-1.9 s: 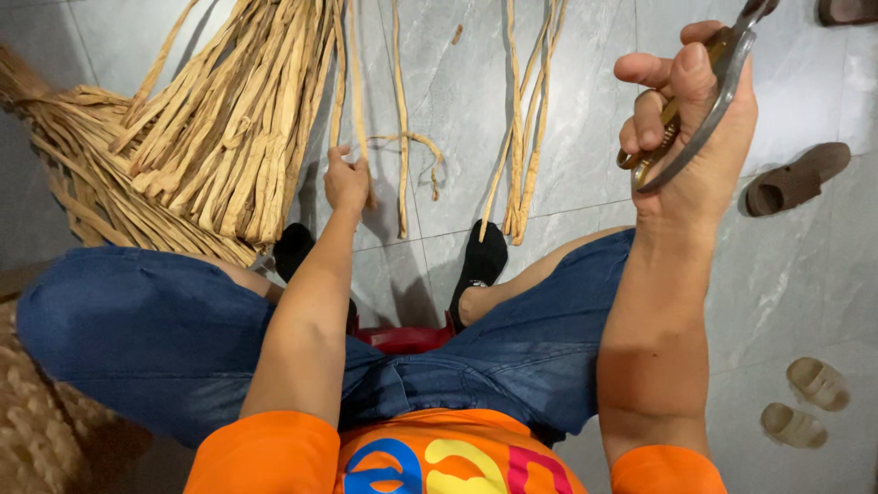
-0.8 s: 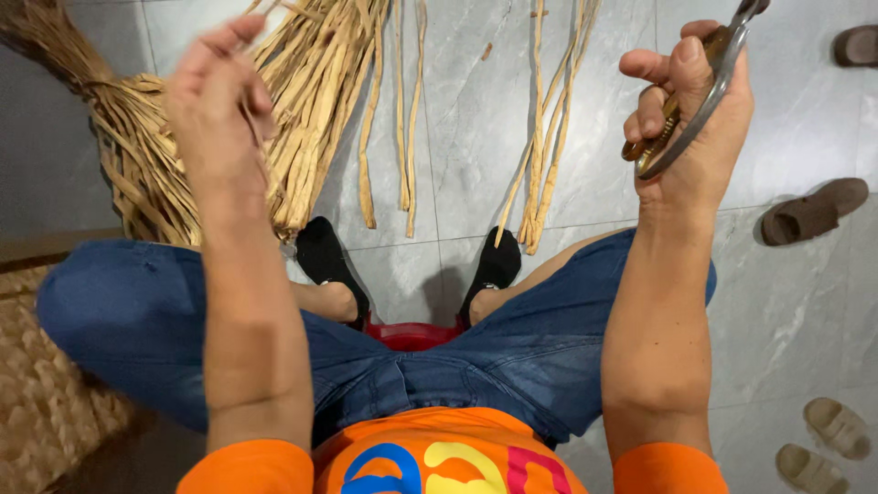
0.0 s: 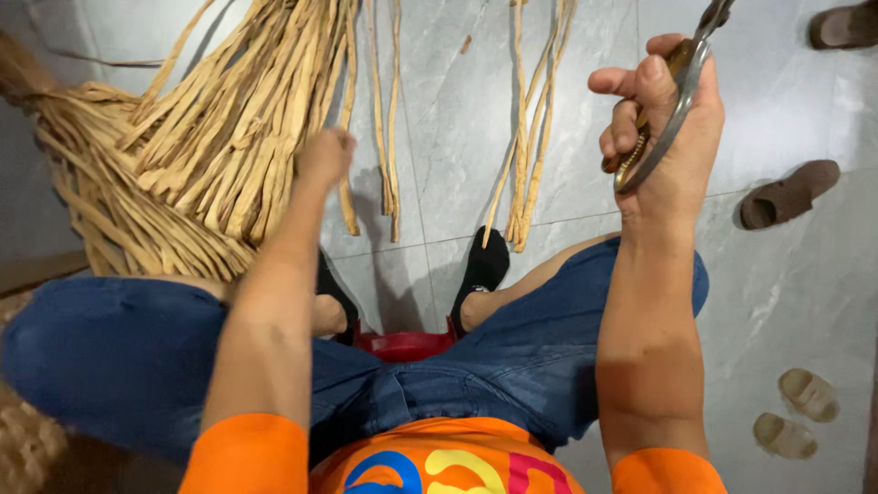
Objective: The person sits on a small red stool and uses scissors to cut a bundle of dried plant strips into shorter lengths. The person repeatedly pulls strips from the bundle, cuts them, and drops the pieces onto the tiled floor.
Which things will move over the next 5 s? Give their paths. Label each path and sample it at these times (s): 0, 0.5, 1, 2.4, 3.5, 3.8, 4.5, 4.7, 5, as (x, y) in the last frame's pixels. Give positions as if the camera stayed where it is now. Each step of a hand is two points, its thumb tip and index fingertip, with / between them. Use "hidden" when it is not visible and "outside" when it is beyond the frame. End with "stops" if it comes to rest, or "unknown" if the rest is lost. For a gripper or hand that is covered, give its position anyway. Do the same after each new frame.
metal scissors: (693, 58) (674, 56) (670, 56) (521, 130) (415, 189) (399, 201) (494, 127) (495, 125) (504, 116)
small bunch of dried plant strips: (368, 130) (371, 112) (361, 105) (450, 118) (355, 196) (313, 144) (262, 120) (284, 124) (287, 115)
left hand: (350, 140)/(347, 142) (385, 184)/(372, 182) (399, 195)/(350, 177) (458, 103)/(482, 93) (356, 77)/(377, 70) (341, 64)/(369, 62) (300, 85)/(363, 116) (326, 97)/(370, 106) (329, 101)/(353, 97)
right hand: (657, 56)/(654, 48) (640, 60)/(635, 55) (634, 61)/(630, 54) (477, 142)/(526, 105) (388, 221)/(398, 192) (378, 232)/(384, 202) (462, 187)/(486, 124) (464, 187)/(486, 120) (470, 174)/(498, 108)

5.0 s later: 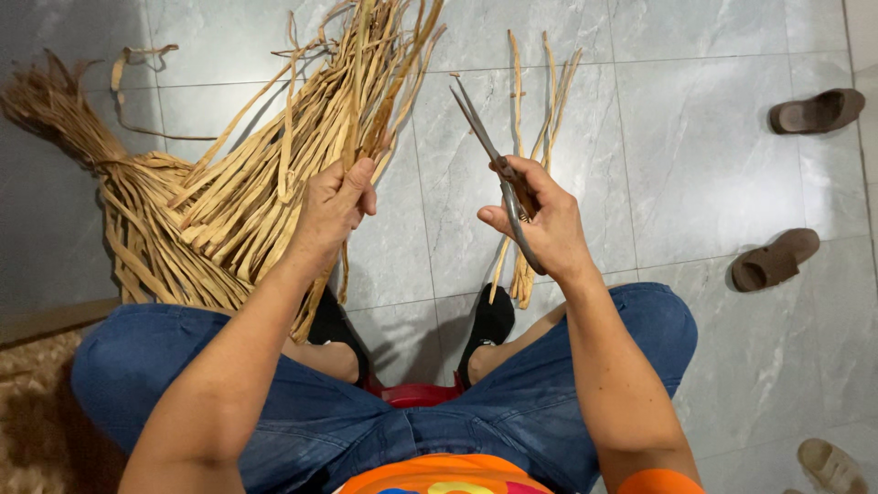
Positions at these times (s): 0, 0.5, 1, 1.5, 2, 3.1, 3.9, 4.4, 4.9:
metal scissors: (502, 172) (500, 173) (505, 170) (538, 144) (537, 144) (546, 137) (544, 131) (567, 142) (425, 207)
small bunch of dried plant strips: (357, 162) (339, 173) (346, 177) (360, 177) (374, 185) (369, 180) (385, 196) (337, 213) (416, 182)
left hand: (368, 162)/(384, 161) (370, 169)/(377, 163) (380, 182)/(385, 174) (378, 183)/(377, 174) (383, 194)/(378, 188) (381, 188)/(375, 189) (387, 208)/(388, 189) (352, 164)/(359, 173) (393, 125)/(402, 121)
right hand: (478, 215)/(497, 166) (476, 213)/(492, 170) (479, 201)/(498, 176) (506, 177)/(516, 147) (506, 176)/(518, 150) (515, 156)/(521, 146) (513, 153)/(521, 146) (513, 166)/(532, 145) (408, 238)/(419, 208)

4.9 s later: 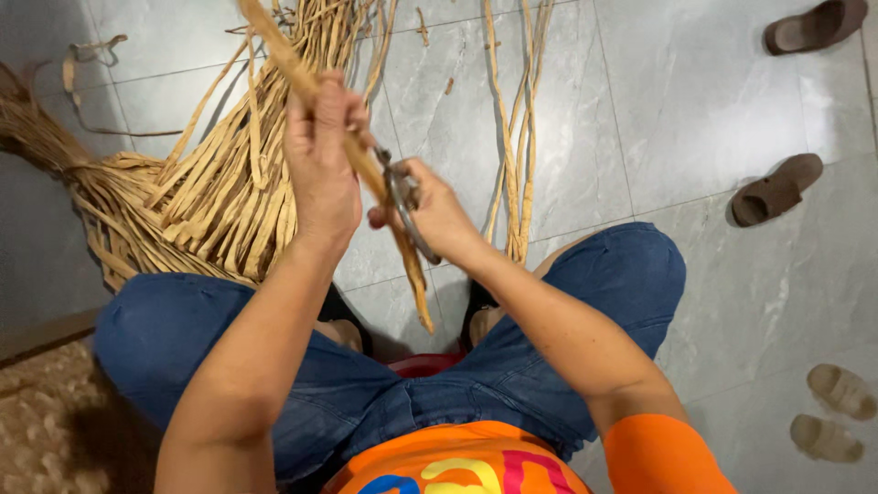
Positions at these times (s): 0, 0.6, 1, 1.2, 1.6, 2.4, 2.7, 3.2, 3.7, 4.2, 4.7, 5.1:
metal scissors: (392, 178) (594, 90) (765, 60) (746, 54) (692, 40) (640, 48) (649, 56) (654, 59) (615, 59) (591, 55) (481, 104) (461, 132)
small bunch of dried plant strips: (354, 151) (502, 109) (514, 119) (506, 116) (493, 132) stops
handful of long dried plant strips: hidden hidden hidden hidden (310, 158) (313, 146) (303, 152) (302, 164) (293, 239) (279, 335) (244, 104) (310, 91)
left hand: (334, 92)/(347, 86) (495, 169)/(491, 173) (501, 181)/(489, 176) (496, 199)/(474, 181) (333, 200)/(306, 184) (328, 183)/(311, 175) (318, 185)/(309, 172) (307, 212)/(304, 185) (302, 261)/(312, 241) (292, 348)/(315, 311) (244, 85)/(242, 44) (302, 77)/(300, 39)
right hand: (377, 213)/(386, 180) (576, 88)/(579, 73) (737, 62)/(722, 53) (717, 60)/(706, 53) (662, 53)/(655, 47) (602, 57)/(605, 44) (612, 66)/(615, 49) (618, 65)/(619, 46) (579, 69)/(581, 52) (557, 67)/(560, 50) (453, 126)/(461, 119) (456, 136)/(436, 139)

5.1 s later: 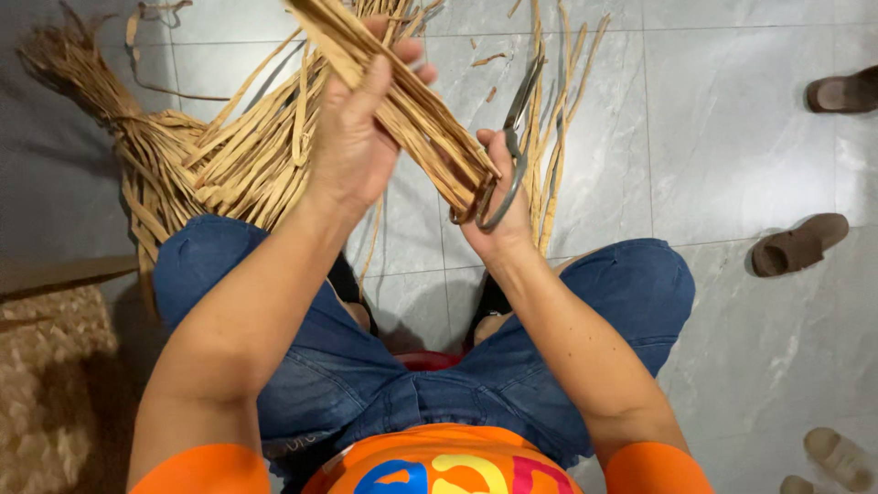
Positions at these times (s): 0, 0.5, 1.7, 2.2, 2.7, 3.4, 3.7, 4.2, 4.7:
metal scissors: (510, 134) (518, 119) (413, 267) (508, 164) (535, 150) (529, 150) (537, 149) (544, 143) (548, 139)
handful of long dried plant strips: (373, 75) (335, 77) (317, 118) (320, 108) (349, 133) (354, 131) (358, 136) (367, 144) (361, 143)
left hand: (375, 59)/(378, 24) (336, 56)/(335, 29) outside (342, 41)/(365, 54) (393, 125)/(403, 130) (403, 134)/(407, 139) (404, 143)/(406, 142) (406, 152)/(401, 145) (396, 148)/(387, 145)
right hand: (505, 137)/(484, 138) (494, 136)/(488, 131) (398, 288)/(400, 259) (485, 200)/(503, 166) (502, 189)/(517, 145) (500, 184)/(508, 163) (506, 182)/(517, 149) (509, 175)/(523, 147) (514, 165)/(524, 149)

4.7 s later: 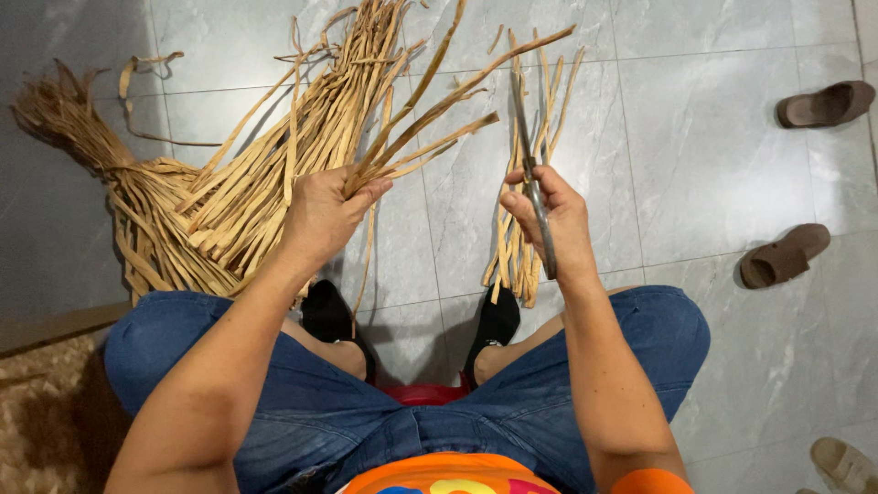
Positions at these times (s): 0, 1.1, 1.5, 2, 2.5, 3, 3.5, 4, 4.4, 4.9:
metal scissors: (531, 172) (508, 182) (511, 177) (427, 215) (441, 220) (539, 185) (548, 131) (597, 136) (640, 114) (645, 113)
handful of long dried plant strips: (357, 181) (341, 205) (335, 202) (326, 183) (416, 187) (526, 176) (508, 185) stops
thin brownish plant strip: (373, 213) (373, 213) (373, 213) (373, 213) (373, 213) (373, 213) (373, 213) (366, 204) (456, 196) (436, 117)
left hand: (389, 184)/(381, 180) (391, 197)/(385, 186) (390, 193)/(384, 178) (342, 117)/(360, 128) (384, 138)/(363, 104) (343, 164)/(333, 148) (363, 225)/(351, 220) (384, 256)/(385, 222) (492, 205)/(498, 185) (454, 145)/(442, 153)
right hand: (501, 196)/(510, 180) (481, 210)/(493, 185) (484, 199)/(493, 190) (397, 265)/(415, 206) (428, 234)/(434, 214) (530, 197)/(542, 191) (528, 145)/(541, 131) (570, 158)/(583, 138) (605, 141)/(620, 123) (609, 136)/(624, 124)

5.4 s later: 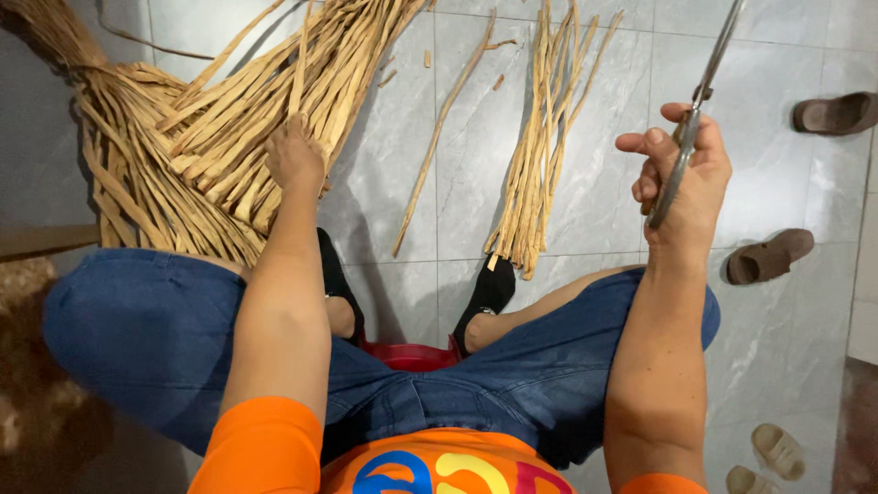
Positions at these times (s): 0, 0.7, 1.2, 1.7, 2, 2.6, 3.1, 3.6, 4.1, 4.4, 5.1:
metal scissors: (697, 103) (617, 120) (592, 118) (631, 114) (612, 113) (614, 106) (614, 107) (625, 106) (600, 118) (481, 186) (427, 285)
pale plant strip with a bent tip: (302, 58) (318, 71) (604, 105) (627, 117) (600, 119) (389, 132) (417, 106) (364, 94) (415, 99) (408, 89) hidden
bunch of wide golden plant strips: (327, 123) (327, 123) (327, 123) (327, 123) (327, 123) (332, 125) (356, 121) (427, 130) (452, 135) (459, 127) (411, 155)
left hand: (314, 147)/(298, 119) (314, 79)/(317, 85) (509, 171)/(496, 146) (534, 207)/(529, 193) (505, 196)/(510, 199) (321, 197)/(294, 185) (355, 192)/(340, 179) (451, 182)/(452, 168) (462, 159)/(473, 142) (461, 161)/(479, 155) (389, 60)/(403, 59)
right hand: (653, 129)/(668, 113) (577, 140)/(597, 130) (552, 131)/(562, 128) (582, 128)/(595, 118) (567, 130)/(577, 118) (577, 125)/(582, 112) (576, 125)/(580, 112) (584, 127)/(587, 114) (561, 140)/(569, 128) (472, 227)/(495, 192) (439, 321)/(428, 286)

